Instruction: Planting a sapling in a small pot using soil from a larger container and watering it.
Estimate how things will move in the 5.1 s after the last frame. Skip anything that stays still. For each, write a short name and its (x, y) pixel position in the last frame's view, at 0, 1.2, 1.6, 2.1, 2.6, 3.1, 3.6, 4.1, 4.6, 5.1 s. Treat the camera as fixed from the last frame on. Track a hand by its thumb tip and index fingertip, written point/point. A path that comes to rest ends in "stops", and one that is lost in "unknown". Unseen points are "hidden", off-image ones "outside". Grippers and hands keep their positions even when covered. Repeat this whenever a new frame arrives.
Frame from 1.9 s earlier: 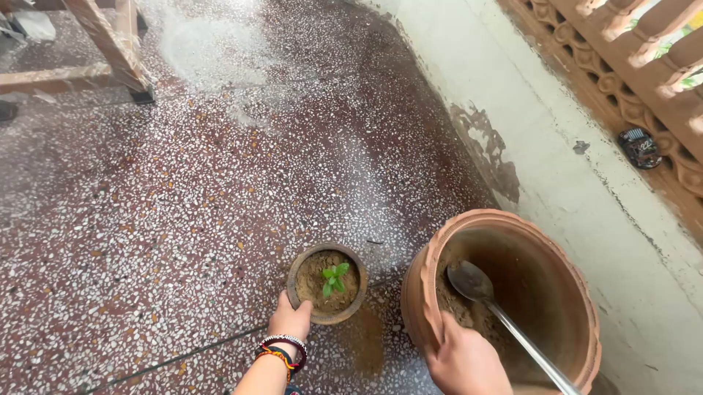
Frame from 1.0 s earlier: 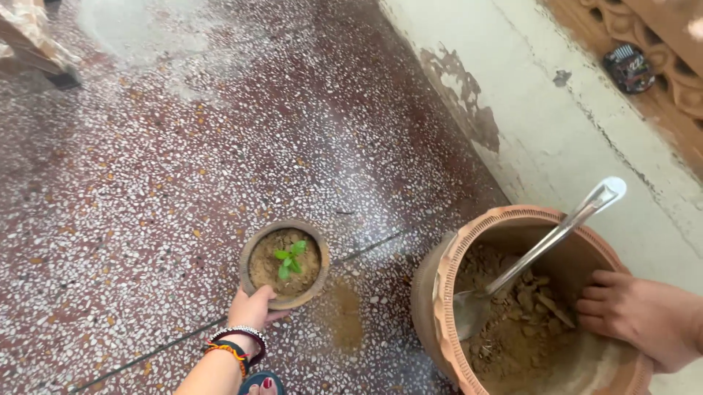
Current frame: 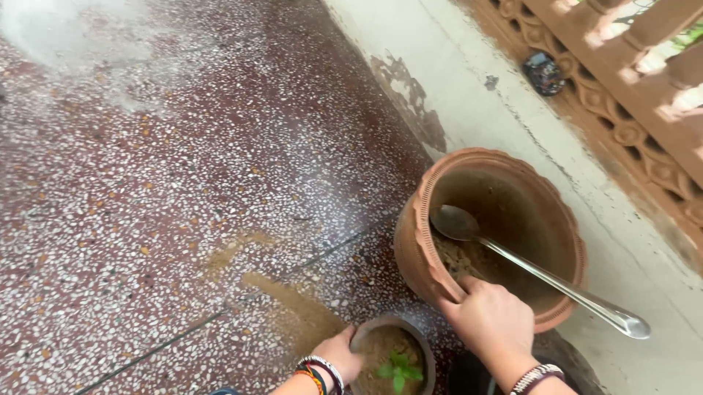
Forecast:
small round pot with green sapling: (391, 360) (409, 375) stops
long metal serving spoon: (533, 269) (536, 284) stops
left hand: (362, 356)/(351, 324) outside/(306, 347) outside outside/(448, 388) outside/(437, 369) outside/(408, 359) outside/(352, 333) outside/(372, 333) outside/(372, 335) outside/(379, 336)
right hand: (441, 292)/(462, 301) (440, 350)/(459, 274) outside outside outside outside outside outside outside/(420, 361) outside/(391, 365)

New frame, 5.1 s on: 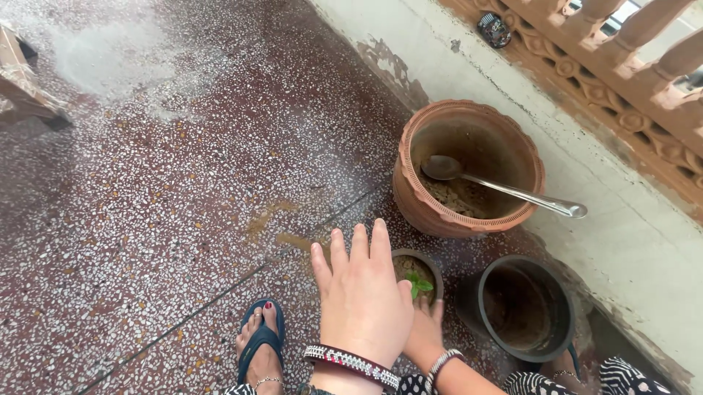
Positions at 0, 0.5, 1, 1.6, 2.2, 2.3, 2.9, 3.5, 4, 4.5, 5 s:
right hand: (380, 314)/(400, 281) (401, 325)/(406, 314) (415, 297)/(421, 300) (401, 292)/(403, 298) (407, 272)/(407, 267) (412, 266)/(413, 261) (440, 291)/(419, 269) (397, 319)/(411, 294) (403, 324)/(418, 288) (405, 309)/(410, 299) (408, 313)/(417, 309)

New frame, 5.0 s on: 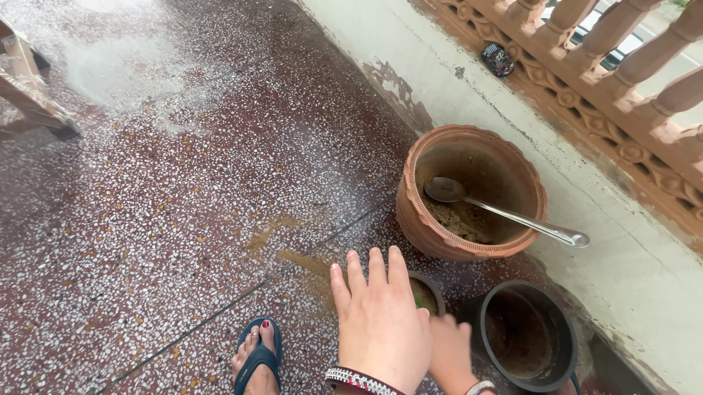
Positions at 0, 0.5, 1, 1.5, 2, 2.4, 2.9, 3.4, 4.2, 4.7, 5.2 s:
left hand: (421, 312)/(386, 241) (419, 316)/(386, 248) (420, 316)/(389, 246) (421, 316)/(388, 244) (422, 317)/(390, 245) (424, 314)/(392, 246) (426, 310)/(402, 238) (423, 323)/(404, 254) (431, 329)/(399, 266) (404, 314)/(390, 269) (379, 300)/(391, 277)
right hand: (412, 332)/(420, 327) (383, 344)/(387, 328) (383, 354)/(388, 313) (418, 330)/(422, 323) (414, 338)/(416, 319) (412, 331)/(416, 329) (512, 388)/(500, 348) (508, 338)/(482, 300) (493, 322)/(495, 300) (475, 314)/(461, 291) (464, 318)/(434, 290)

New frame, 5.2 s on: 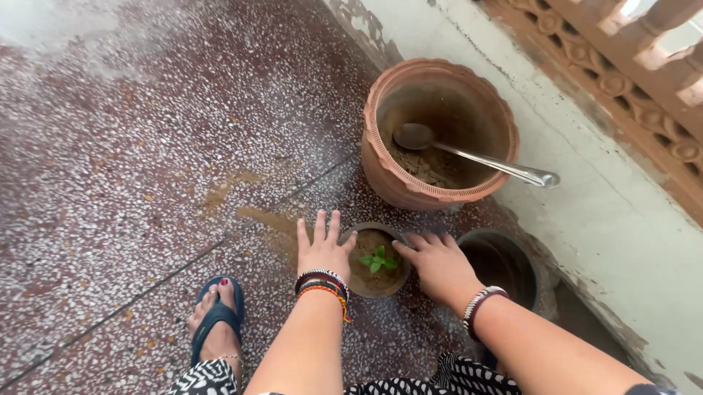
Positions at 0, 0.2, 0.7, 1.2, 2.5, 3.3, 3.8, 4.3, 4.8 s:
left hand: (341, 253)/(354, 230) (348, 247)/(357, 230) (354, 263)/(355, 238) (356, 285)/(354, 277) (362, 277)/(348, 275) (334, 249)/(342, 238) (347, 253)/(357, 245) (356, 271)/(362, 260) (359, 269)/(368, 260)
right hand: (425, 267)/(397, 242) (402, 256)/(378, 240) (389, 252)/(381, 241) (407, 310)/(396, 270) (399, 285)/(390, 276) (334, 286)/(347, 237) (402, 290)/(391, 266) (394, 300)/(392, 277) (396, 273)/(382, 248)

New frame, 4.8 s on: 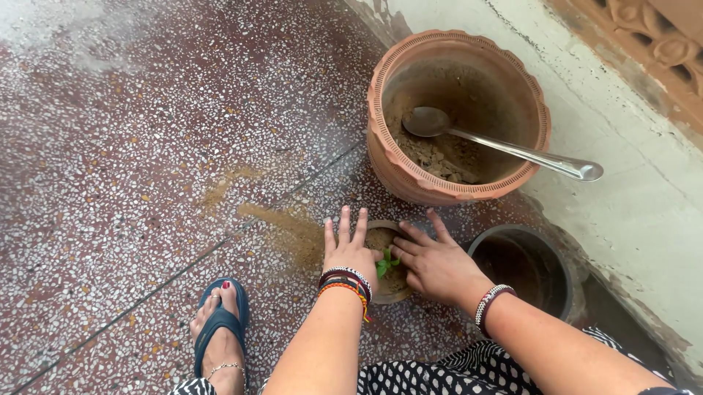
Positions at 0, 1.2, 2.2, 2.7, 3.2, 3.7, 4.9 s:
long metal serving spoon: (500, 146) (500, 146) (500, 146) (462, 161) (492, 147) (512, 149) (493, 183)
left hand: (371, 271)/(381, 260) (361, 275)/(354, 263) (354, 335)/(340, 256) (356, 324)/(341, 245) (359, 319)/(343, 232) (365, 317)/(345, 220) (369, 318)/(357, 229)
right hand: (412, 275)/(396, 246) (429, 277)/(409, 252) (491, 203)/(486, 187) (481, 184)/(499, 172) (548, 148)/(507, 141) (545, 160)/(536, 163) (519, 192)/(530, 197)

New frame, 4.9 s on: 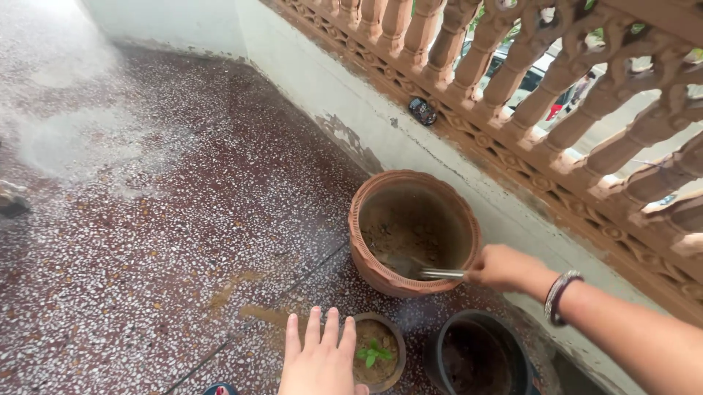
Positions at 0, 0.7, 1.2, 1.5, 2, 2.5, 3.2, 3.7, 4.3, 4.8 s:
long metal serving spoon: (448, 273) (430, 261) (438, 251) (411, 269) (432, 281) (459, 309) (465, 360) (455, 356) (448, 350) (457, 364)
left hand: (358, 394)/(345, 318) (363, 370)/(345, 319) (365, 393)/(347, 318) (363, 393)/(348, 315) (362, 391)/(348, 315) (362, 390)/(345, 317) (348, 384)/(333, 314) (349, 381)/(333, 314) (353, 385)/(335, 316) (357, 389)/(341, 316)
right hand: (468, 280)/(479, 283) (440, 265)/(441, 269) (446, 259)/(457, 262) (409, 271)/(418, 276) (442, 288)/(457, 308) (489, 338)/(505, 367) (498, 383)/outside (483, 372)/(493, 389) (473, 366)/(486, 373) (486, 379)/(498, 380)

